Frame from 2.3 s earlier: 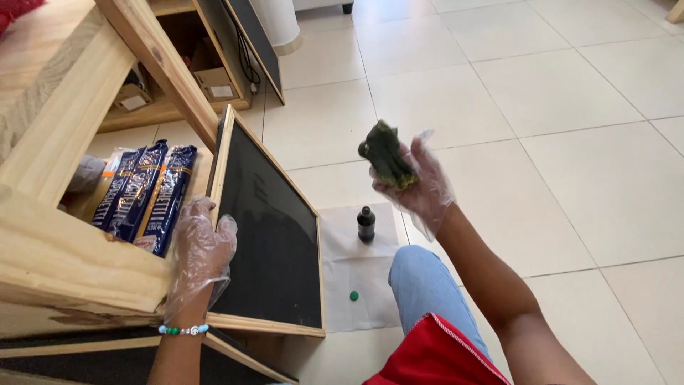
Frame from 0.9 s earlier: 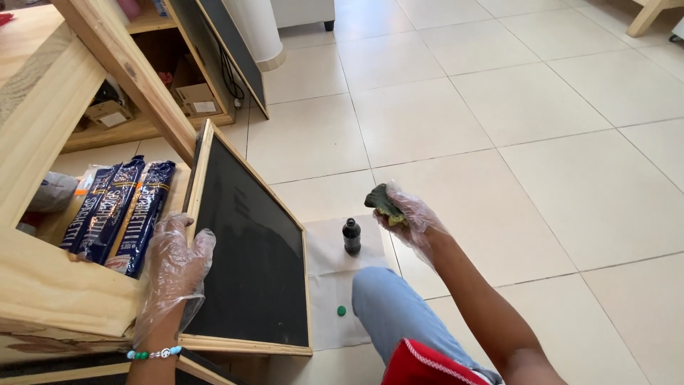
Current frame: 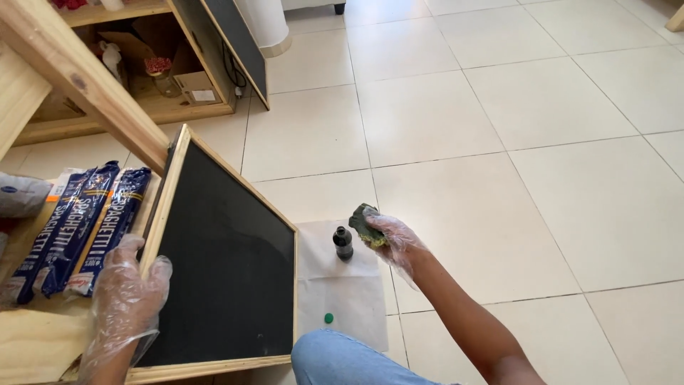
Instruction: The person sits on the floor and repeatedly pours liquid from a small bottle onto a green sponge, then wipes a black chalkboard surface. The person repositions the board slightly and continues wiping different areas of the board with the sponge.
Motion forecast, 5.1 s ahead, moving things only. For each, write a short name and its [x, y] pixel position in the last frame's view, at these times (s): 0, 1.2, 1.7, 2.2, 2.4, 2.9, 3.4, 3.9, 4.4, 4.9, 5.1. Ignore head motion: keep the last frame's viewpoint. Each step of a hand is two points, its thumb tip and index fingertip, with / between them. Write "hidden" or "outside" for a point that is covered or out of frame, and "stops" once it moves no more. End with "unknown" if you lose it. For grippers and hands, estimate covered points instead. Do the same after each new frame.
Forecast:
green and yellow sponge: [368, 226] [386, 241] [408, 230] [366, 261] [351, 273] [355, 279] [329, 289] [300, 261] [316, 235] [331, 267] [335, 271]
small dark plastic bottle: [343, 244] [343, 244] [343, 244] [343, 244] [343, 244] [343, 244] [343, 244] [350, 241] [340, 271] [365, 296] [378, 300]
left hand: [161, 260]/[139, 238] [172, 254]/[141, 234] [328, 237]/[322, 216] [334, 268]/[359, 266] [325, 269]/[349, 261] [350, 275]/[355, 270] [318, 283]/[316, 288] [301, 260]/[298, 261] [312, 249]/[311, 232] [324, 274]/[324, 265] [327, 276]/[329, 267]
right hand: [368, 218]/[366, 215] [392, 228]/[390, 225] [416, 220]/[415, 221] [371, 258]/[374, 257] [352, 268]/[355, 265] [353, 271]/[359, 269] [322, 246]/[353, 215] [331, 245]/[345, 228] [323, 280]/[334, 261] [336, 294]/[347, 283] [345, 294]/[357, 284]

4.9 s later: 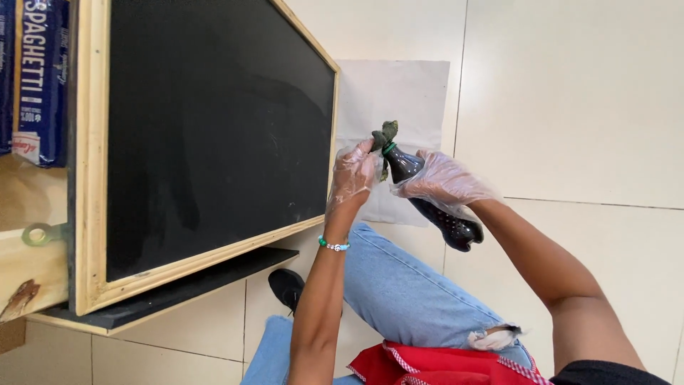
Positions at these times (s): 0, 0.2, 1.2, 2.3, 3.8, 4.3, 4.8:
green and yellow sponge: [385, 144] [389, 150] [369, 130] [351, 132] [341, 223] [350, 221] [350, 235]
small dark plastic bottle: [427, 195] [443, 202] [391, 155] [400, 114] [392, 122] stops
left hand: [374, 153]/[375, 138] [378, 155]/[381, 142] [364, 144]/[358, 133] [311, 133]/[335, 121] [285, 111]/[250, 90] [313, 129]/[233, 79] [297, 116]/[227, 67]
right hand: [393, 196]/[408, 177] [404, 197]/[420, 179] [375, 174]/[391, 139] [386, 126]/[402, 101] [320, 196]/[306, 190] [308, 194]/[308, 199] [306, 211]/[317, 221]

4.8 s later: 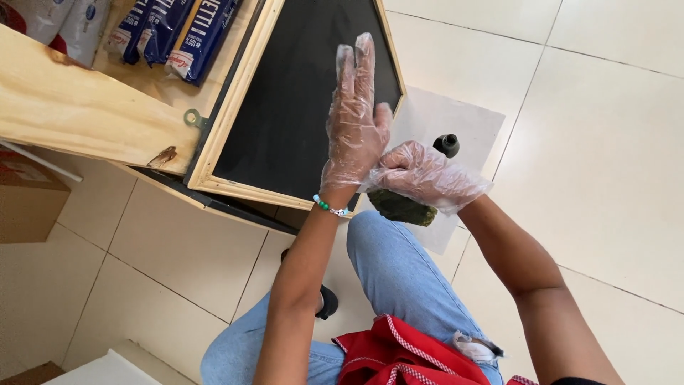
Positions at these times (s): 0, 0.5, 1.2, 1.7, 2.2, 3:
green and yellow sponge: [403, 207] [387, 112] [329, 61] [298, 83] [273, 113] [270, 175]
left hand: [390, 104]/[363, 47] [164, 180]/[124, 165] [228, 190]/[209, 178] [230, 193]/[195, 175] outside/[95, 306] [197, 281]/[199, 299]
right hand: [375, 176]/[380, 188] [397, 80]/[395, 85] [322, 77]/[329, 76] [299, 99]/[302, 90] [283, 133]/[276, 125] [266, 186]/[267, 185]

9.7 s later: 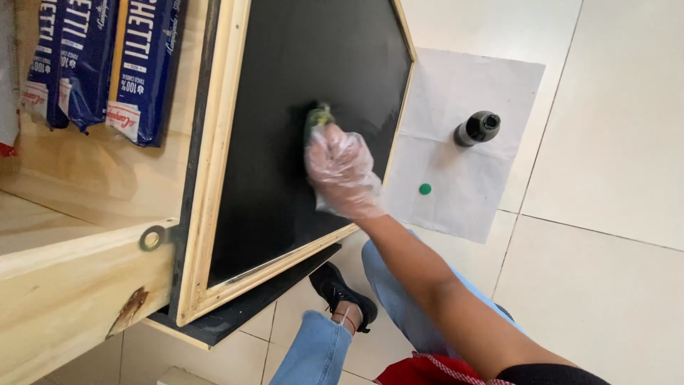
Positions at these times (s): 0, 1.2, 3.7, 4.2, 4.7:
green and yellow sponge: [318, 120] hidden [289, 241] [322, 100] [445, 195]
right hand: [308, 139]/[320, 149] [380, 147]/[380, 149] [299, 191]/[339, 194] [336, 133]/[311, 116] [468, 204]/[462, 178]

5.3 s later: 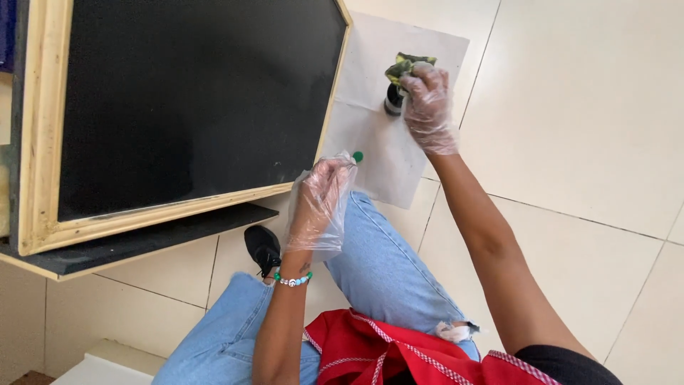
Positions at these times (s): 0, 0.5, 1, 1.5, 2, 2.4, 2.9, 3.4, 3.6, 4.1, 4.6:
green and yellow sponge: [407, 71] [392, 81] [387, 131] [334, 113] [332, 115] [346, 98] [357, 113] [361, 115] [368, 115] [369, 108] [355, 111]
small dark plastic bottle: [394, 101] [394, 101] [394, 101] [394, 101] [401, 96] [379, 143] [397, 180] [400, 173] [399, 171] [395, 141] [414, 91]
left hand: [348, 167]/[349, 166] [334, 162]/[338, 157] [356, 146]/[383, 128] [329, 110]/[312, 102] [326, 115]/[308, 105] [360, 103]/[349, 90] [359, 118]/[348, 105] [363, 120]/[351, 110] [369, 125]/[361, 110] [366, 143]/[364, 112] [345, 130]/[324, 104]
right hand: [407, 79]/[404, 80] [387, 88]/[399, 84] [407, 110]/[390, 103] [378, 114]/[439, 77] [379, 107]/[405, 87] [360, 164]/[381, 119] [364, 188]/[382, 150] [377, 181]/[388, 152] [379, 184]/[392, 147] [378, 152]/[397, 116] [395, 92]/[421, 72]

